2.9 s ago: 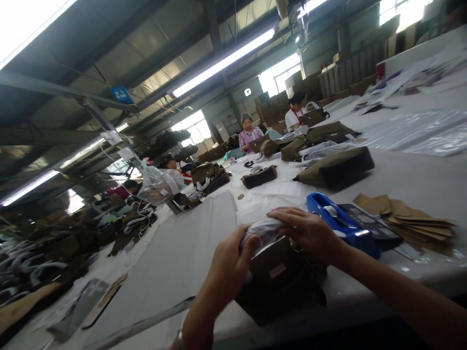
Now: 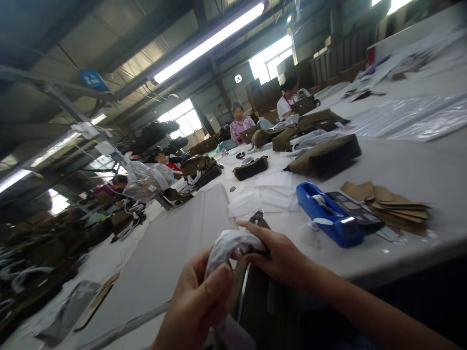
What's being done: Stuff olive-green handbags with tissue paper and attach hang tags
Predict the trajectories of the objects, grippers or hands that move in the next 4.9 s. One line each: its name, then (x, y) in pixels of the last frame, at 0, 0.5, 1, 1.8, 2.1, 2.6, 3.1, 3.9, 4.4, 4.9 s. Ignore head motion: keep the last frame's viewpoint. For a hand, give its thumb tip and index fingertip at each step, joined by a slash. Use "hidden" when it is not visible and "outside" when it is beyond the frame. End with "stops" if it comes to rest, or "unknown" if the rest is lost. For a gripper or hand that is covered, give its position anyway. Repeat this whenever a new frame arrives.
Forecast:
olive-green handbag with wrapped handle and charm: (261, 297) (250, 289) (241, 282) (233, 267) (255, 255) (257, 259) (259, 261) (260, 265) (263, 265) (254, 248)
white serrated paper tie: hidden hidden (285, 208) (268, 204) (262, 217) (251, 218) (249, 220) (245, 207) stops
right hand: (247, 255)/(237, 226) (282, 213)/(275, 213) (283, 221)/(284, 216) (266, 206)/(265, 207) (262, 227)/(270, 241) (243, 230)/(251, 242) (241, 233)/(253, 241) (243, 225)/(253, 232) (238, 220)/(251, 233) (244, 213)/(243, 205)

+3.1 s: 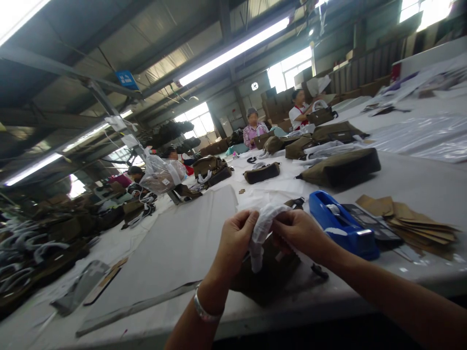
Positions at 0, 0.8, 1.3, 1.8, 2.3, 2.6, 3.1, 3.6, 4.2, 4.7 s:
olive-green handbag with wrapped handle and charm: (269, 261) (271, 262) (273, 263) (265, 245) stops
white serrated paper tie: (264, 218) (264, 203) (264, 205) (262, 206) (253, 204) (265, 210) (252, 213) stops
thin hang tag string: hidden hidden hidden hidden hidden hidden (322, 254) (355, 255) (310, 298) (322, 287)
left hand: (261, 211)/(264, 224) (257, 200)/(260, 201) (262, 206)/(264, 197) (264, 203)/(256, 190) (241, 198)/(239, 183) (262, 217)/(266, 205) (282, 265)/(291, 253) (318, 288)/(323, 290) (325, 272)/(334, 274) (330, 273)/(342, 279)
right hand: (259, 225)/(269, 236) (269, 214)/(273, 224) (262, 210)/(270, 226) (267, 205)/(265, 198) (291, 222)/(277, 220) (322, 231)/(314, 230) (329, 258)/(319, 260) (357, 251)/(352, 248) (355, 270)/(342, 250) (329, 277)/(319, 272)

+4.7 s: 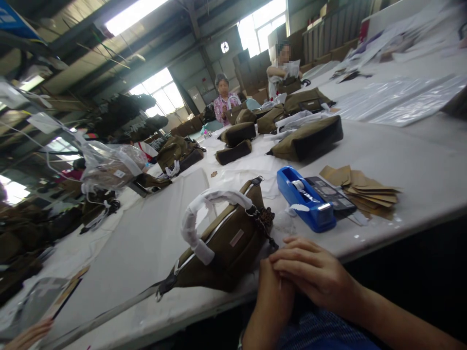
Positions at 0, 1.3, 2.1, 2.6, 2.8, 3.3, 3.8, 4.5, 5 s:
olive-green handbag with wrapped handle and charm: (225, 243) (224, 247) (226, 250) (224, 250) (223, 249) (223, 246) (224, 245) (216, 240) (215, 242)
thin hang tag string: (280, 280) (280, 221) (266, 226) (268, 224) (268, 224) (266, 222) (266, 221) (268, 214) (260, 215)
left hand: (290, 260)/(301, 263) (259, 235)/(256, 226) (256, 238)/(255, 227) (254, 238)/(254, 225) (253, 237)/(254, 225) (253, 234)/(255, 225) (257, 235)/(260, 224) (249, 220)/(252, 211) (248, 222)/(253, 213)
right hand: (286, 271)/(276, 269) (279, 217)/(268, 218) (268, 227)/(265, 225) (269, 224)/(267, 220) (268, 224)/(266, 221) (268, 222)/(265, 220) (266, 221)/(264, 218) (266, 211)/(260, 214) (270, 223)/(259, 216)

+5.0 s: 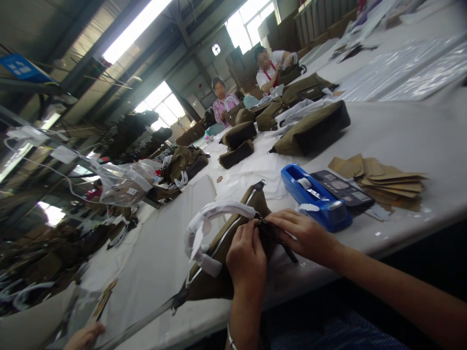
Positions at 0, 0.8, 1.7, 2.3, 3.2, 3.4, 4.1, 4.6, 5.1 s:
thin hang tag string: (266, 222) (266, 219) (272, 236) (272, 230) (275, 230) (273, 229) (267, 232) (277, 234) (280, 239)
left hand: (253, 230)/(258, 220) (264, 231)/(263, 229) (267, 241)/(270, 244) (266, 236)/(258, 229) (267, 241)/(263, 232) (270, 241)/(261, 229) (261, 232)/(263, 232) (256, 240)/(257, 240) (251, 243)/(257, 245)
right hand: (277, 229)/(264, 223) (273, 217)/(264, 223) (274, 239)/(270, 240) (273, 235)/(273, 234) (270, 228)/(266, 230) (271, 228)/(265, 231) (270, 237)/(261, 234) (284, 231)/(267, 229) (293, 235)/(293, 231)

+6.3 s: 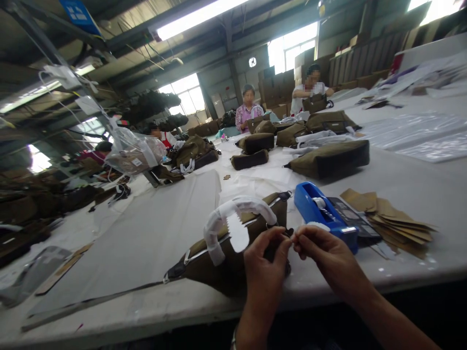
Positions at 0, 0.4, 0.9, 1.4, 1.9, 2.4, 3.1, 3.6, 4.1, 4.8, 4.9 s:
thin hang tag string: (291, 238) (289, 238) (286, 240) (281, 235) hidden hidden hidden hidden hidden hidden hidden
white tissue paper sheet: hidden hidden hidden hidden hidden hidden (272, 179) (332, 183) (330, 316) (347, 321) (338, 317)
left hand: (288, 241)/(286, 232) (288, 244)/(286, 233) (285, 245)/(285, 237) (262, 255)/(263, 244) (280, 255)/(271, 234) (284, 252)/(271, 235) unknown
right hand: (297, 238)/(294, 237) (291, 241)/(290, 240) (288, 244)/(288, 245) (299, 233)/(295, 220) (292, 249)/(288, 235) (298, 272)/(281, 249) (276, 178)/(278, 176) (312, 162)/(313, 171) (293, 243)/(289, 245) (333, 271)/(318, 263) (329, 274)/(314, 264)

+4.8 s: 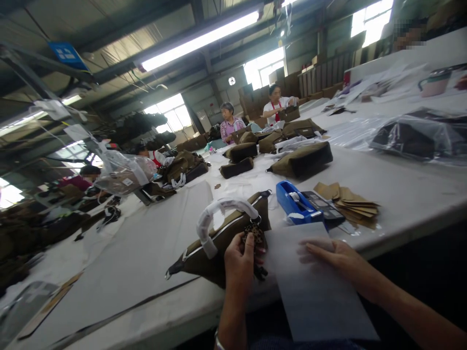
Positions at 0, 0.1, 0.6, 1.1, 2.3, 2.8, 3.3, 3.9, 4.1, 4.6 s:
white tissue paper sheet: (315, 282) (310, 281) (301, 290) (276, 255) (268, 250) (274, 252) (266, 252) (262, 255) (264, 259) (260, 259)
left hand: (254, 230)/(255, 236) (257, 232)/(256, 240) (260, 233)/(263, 239) (265, 239)/(266, 242) (270, 247)/(263, 237) (267, 245)/(262, 244) unknown
right hand: (301, 244)/(294, 244) (299, 248)/(292, 245) (294, 258)/(278, 251) (273, 230)/(267, 241) (264, 233)/(254, 230) (287, 225)/(277, 235) (272, 245)/(265, 244) (294, 290)/(283, 271) (315, 335)/(297, 319) (258, 239)/(258, 240)

